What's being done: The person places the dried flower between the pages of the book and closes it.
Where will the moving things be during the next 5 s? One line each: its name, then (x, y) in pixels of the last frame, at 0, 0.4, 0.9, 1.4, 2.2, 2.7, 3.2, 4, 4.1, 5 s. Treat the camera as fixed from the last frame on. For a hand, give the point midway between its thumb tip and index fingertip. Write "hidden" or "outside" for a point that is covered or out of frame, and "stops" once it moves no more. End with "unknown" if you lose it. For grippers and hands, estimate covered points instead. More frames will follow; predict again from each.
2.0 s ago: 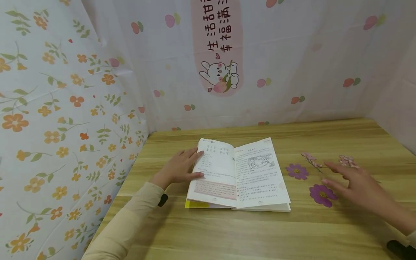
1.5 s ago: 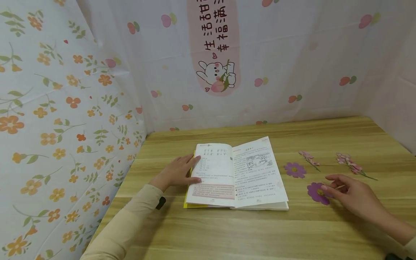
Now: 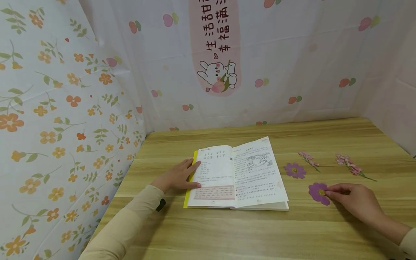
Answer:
large purple dried flower: (321, 193) (320, 187) (311, 170) (290, 158) (251, 164) (247, 175) (244, 177) stops
right hand: (330, 193) (330, 188) (321, 174) (298, 158) (255, 161) (250, 171) (247, 174) (245, 171) (246, 170) (262, 153)

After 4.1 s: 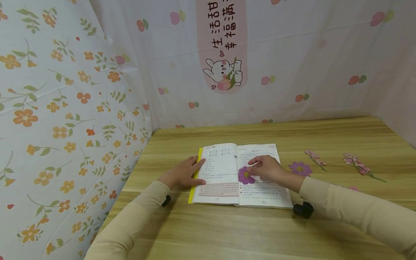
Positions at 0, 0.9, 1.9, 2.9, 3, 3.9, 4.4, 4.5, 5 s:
right hand: (251, 168) (267, 151) (269, 150) (268, 145) (269, 142) (267, 140) (245, 158) (240, 164) (229, 181)

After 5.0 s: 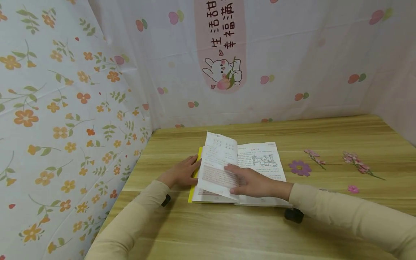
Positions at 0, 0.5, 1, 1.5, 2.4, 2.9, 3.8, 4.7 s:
right hand: (229, 180) (227, 187) (226, 190) (226, 191) (226, 188) (244, 176) (314, 164) (359, 185)

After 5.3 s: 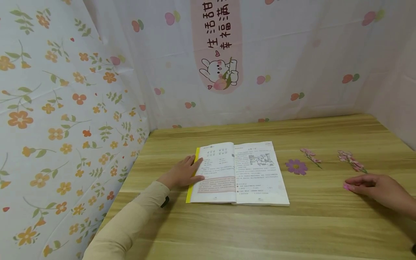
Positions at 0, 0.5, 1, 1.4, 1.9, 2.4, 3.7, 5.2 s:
small pink dried flower: (348, 186) (347, 185) (327, 175) (296, 167) (264, 160) (246, 166) (239, 172) (239, 172)
right hand: (351, 185) (350, 186) (328, 175) (299, 166) (266, 161) (247, 167) (242, 173) (264, 148)

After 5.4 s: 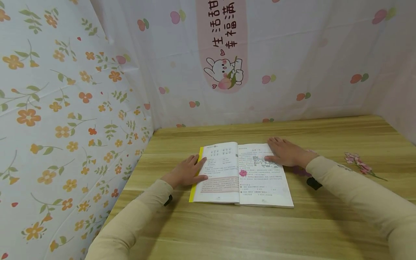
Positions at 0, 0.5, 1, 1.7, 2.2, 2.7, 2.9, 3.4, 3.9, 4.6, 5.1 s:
right hand: (269, 149) (269, 150) (267, 146) (270, 129) (254, 138) (233, 171) (230, 177) (226, 182) (226, 184) stops

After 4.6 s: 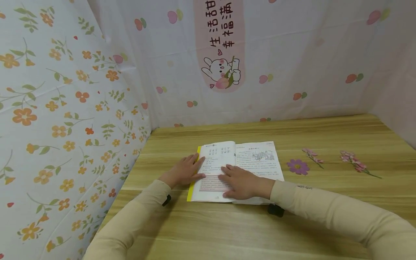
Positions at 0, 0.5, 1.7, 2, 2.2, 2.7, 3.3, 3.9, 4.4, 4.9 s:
right hand: (223, 187) (223, 185) (275, 156) (299, 153) (316, 151) (350, 152) (367, 158) (363, 163) (362, 166) (367, 163)

